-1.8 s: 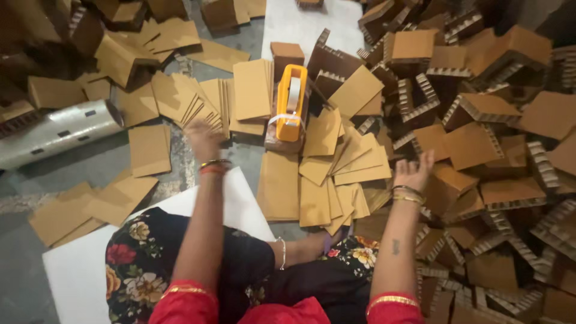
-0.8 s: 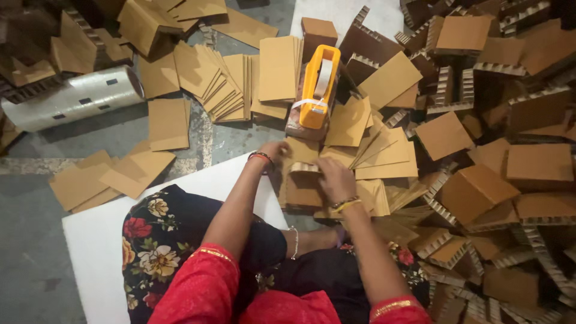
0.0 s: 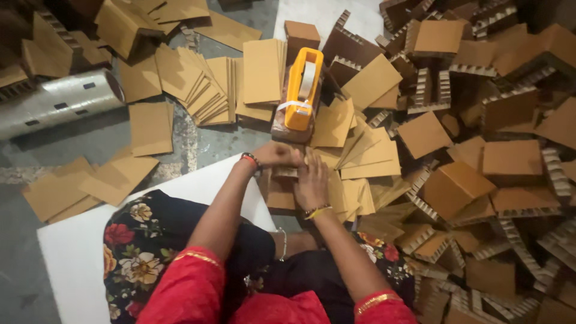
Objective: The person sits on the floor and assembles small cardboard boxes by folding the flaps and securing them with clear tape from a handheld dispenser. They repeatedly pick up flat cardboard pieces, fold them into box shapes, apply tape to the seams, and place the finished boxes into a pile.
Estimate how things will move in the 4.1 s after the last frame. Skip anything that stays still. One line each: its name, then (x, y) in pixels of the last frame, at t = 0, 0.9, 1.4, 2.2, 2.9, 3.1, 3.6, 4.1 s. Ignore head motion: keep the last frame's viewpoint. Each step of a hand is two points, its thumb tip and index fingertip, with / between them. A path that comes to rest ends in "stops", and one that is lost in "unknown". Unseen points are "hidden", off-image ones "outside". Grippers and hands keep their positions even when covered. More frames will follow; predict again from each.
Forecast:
brown honeycomb cardboard corner piece: (284, 186) (278, 185) (286, 189) (289, 184) (286, 168) (284, 171) (286, 162) (289, 160)
flat tan cardboard sheet: (331, 125) (310, 188) (287, 194) (286, 190) (284, 182) (281, 182) (283, 173) (284, 170)
left hand: (294, 160)/(288, 152) (291, 176)/(296, 164) (293, 157)/(296, 165) (287, 171)/(293, 162) (283, 174)/(277, 142) (275, 163)/(275, 145) (278, 149)/(283, 146) (281, 139)/(289, 137)
right hand: (295, 184)/(299, 153) (329, 175)/(334, 157) (303, 187)/(303, 175) (310, 177)/(312, 161) (294, 173)/(302, 156) (297, 174)/(302, 157) (308, 132)/(310, 123) (303, 151)/(301, 159)

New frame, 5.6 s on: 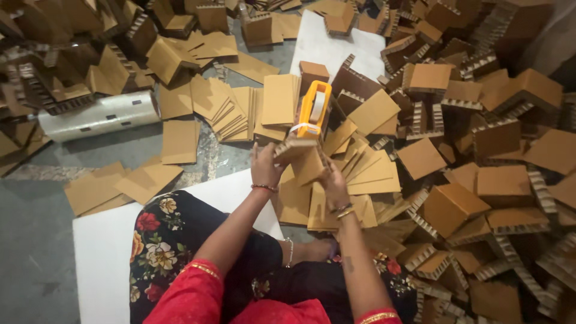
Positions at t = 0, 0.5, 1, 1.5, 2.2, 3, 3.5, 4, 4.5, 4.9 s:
brown honeycomb cardboard corner piece: (301, 157) (289, 170) (287, 172) (285, 174) (287, 174) (305, 190) (302, 171) (298, 169) (293, 174) (293, 170)
flat tan cardboard sheet: (308, 166) (284, 184) (290, 192) (292, 192) (293, 191) (300, 196) (296, 184) (300, 185) (298, 189) (300, 183)
left hand: (288, 162)/(277, 149) (272, 170)/(258, 148) (285, 178)/(291, 165) (288, 168)/(293, 161) (290, 175)/(295, 166) (292, 183)/(307, 174) (292, 165)/(301, 152) (291, 169)/(297, 163) (293, 167)/(299, 157) (292, 169)/(298, 157)
right hand: (322, 168)/(321, 159) (303, 176)/(306, 162) (317, 131)/(316, 133) (303, 177)/(301, 184) (305, 153)/(311, 154) (319, 166)/(319, 165) (304, 177)/(311, 165) (316, 117)/(317, 119) (301, 177)/(306, 182) (312, 145)/(310, 147)

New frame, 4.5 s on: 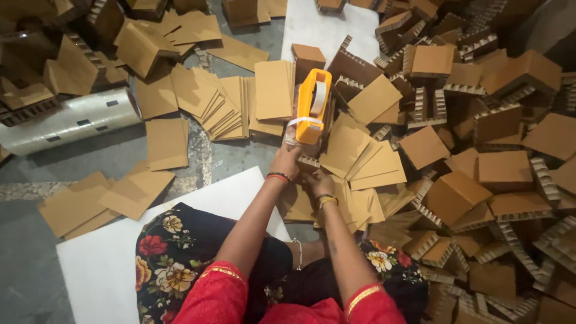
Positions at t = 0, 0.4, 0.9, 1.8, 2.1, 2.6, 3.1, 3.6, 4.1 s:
brown honeycomb cardboard corner piece: (303, 176) (304, 171) (321, 173) (114, 6) stops
brown honeycomb cardboard corner piece: (423, 148) (423, 148) (423, 148) (423, 148) (402, 139) (299, 200) (299, 198) (295, 196) (297, 193)
flat tan cardboard sheet: (301, 184) (303, 179) (319, 179) hidden hidden hidden hidden hidden hidden
left hand: (295, 163)/(301, 152) (294, 165)/(300, 152) (308, 164)/(318, 156) (274, 135)/(271, 134) (285, 163)/(283, 160) (280, 172)/(289, 158) (287, 168)/(290, 156) (296, 193)/(297, 178) (295, 185)/(298, 175)
right hand: (303, 172)/(308, 176) (315, 139)/(312, 141) (326, 155)/(320, 155) (400, 149)/(410, 142) (395, 161)/(410, 152) (308, 197)/(315, 177) (314, 194)/(310, 180) (306, 186)/(305, 167) (334, 157)/(338, 149)

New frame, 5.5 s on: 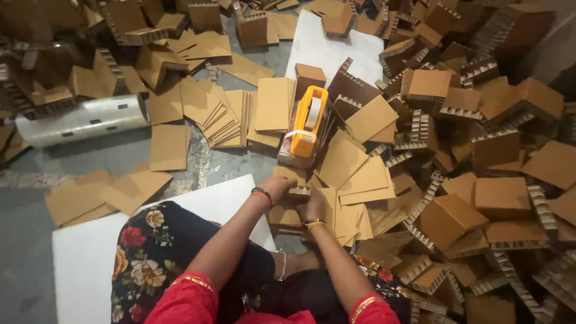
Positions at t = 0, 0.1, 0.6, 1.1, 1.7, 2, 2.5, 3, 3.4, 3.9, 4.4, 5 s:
brown honeycomb cardboard corner piece: (290, 205) (289, 203) (300, 201) (297, 197) (290, 191) (290, 191) (294, 192) (293, 196) (299, 201) (298, 164) (295, 188) (292, 186)
flat tan cardboard sheet: (286, 214) (286, 213) (293, 216) (290, 211) (283, 204) (283, 201) (286, 202) (286, 205) (292, 210) (303, 170) (286, 202) (285, 199)
left hand: (293, 196)/(295, 185) (290, 194)/(293, 184) (292, 210)/(304, 184) (289, 199)/(294, 184) (282, 176)/(289, 174) (282, 175)/(291, 171) (286, 176)/(291, 170) (286, 182)/(292, 177) (292, 198)/(301, 192) (288, 170)/(272, 157) (287, 174)/(295, 165) (278, 183)/(285, 169)
right hand: (297, 198)/(302, 188) (298, 198)/(302, 187) (306, 194)/(299, 186) (304, 201)/(306, 185) (324, 147)/(320, 145) (310, 134)/(318, 136) (298, 189)/(296, 194) (303, 154)/(305, 155) (313, 187)/(313, 183) (295, 190)/(307, 171) (300, 190)/(308, 176) (316, 150)/(310, 153)

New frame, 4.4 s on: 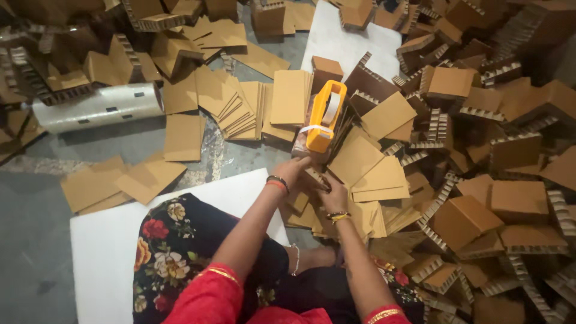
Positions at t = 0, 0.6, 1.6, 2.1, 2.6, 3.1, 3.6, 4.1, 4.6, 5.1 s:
brown honeycomb cardboard corner piece: (309, 184) (306, 181) (307, 184) (319, 190) (307, 188) (306, 185) (305, 185) (307, 182) (332, 198) (113, 63)
flat tan cardboard sheet: (301, 197) (303, 195) (304, 192) (316, 195) (303, 196) (304, 193) (301, 194) (305, 190) (327, 203) hidden
left hand: (301, 169)/(310, 161) (293, 178)/(300, 165) (304, 174)/(307, 169) (311, 190)/(325, 186) (302, 179)/(308, 163) (295, 176)/(303, 168) (297, 175)/(302, 164) (298, 176)/(303, 164) (322, 190)/(335, 186) (222, 121)/(229, 113)
right hand: (314, 186)/(322, 173) (333, 148)/(326, 150) (320, 159)/(319, 161) (338, 178)/(341, 174) (312, 185)/(317, 177) (328, 126)/(328, 130) (311, 184)/(315, 195) (319, 147)/(318, 151) (340, 187)/(337, 183) (412, 164)/(420, 154)

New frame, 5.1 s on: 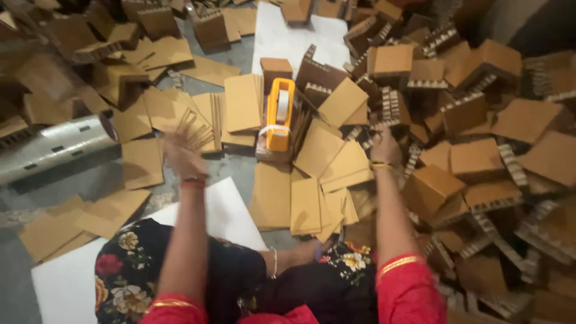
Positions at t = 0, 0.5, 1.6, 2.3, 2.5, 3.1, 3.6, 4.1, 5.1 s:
brown honeycomb cardboard corner piece: (385, 133) (395, 130) (269, 205) (274, 202) (275, 202) (273, 205) (278, 198) (288, 190) (278, 189)
flat tan cardboard sheet: (318, 149) (318, 149) (318, 149) (318, 149) (317, 140) (269, 208) (274, 207) (278, 204) (267, 201)
left hand: (167, 133)/(176, 123) (264, 179)/(262, 163) (279, 179)/(273, 184) (267, 188)/(272, 183) (266, 187)/(273, 183) (262, 194)/(282, 178) (271, 195)/(280, 179) (284, 197)/(283, 167) (273, 187)/(274, 176)
right hand: (376, 138)/(381, 126) (405, 137)/(416, 132) (265, 194)/(265, 183) (309, 161)/(334, 126) (313, 150)/(337, 127) (278, 208)/(284, 187) (288, 194)/(298, 176) (287, 193)/(292, 176) (282, 189)/(282, 177)

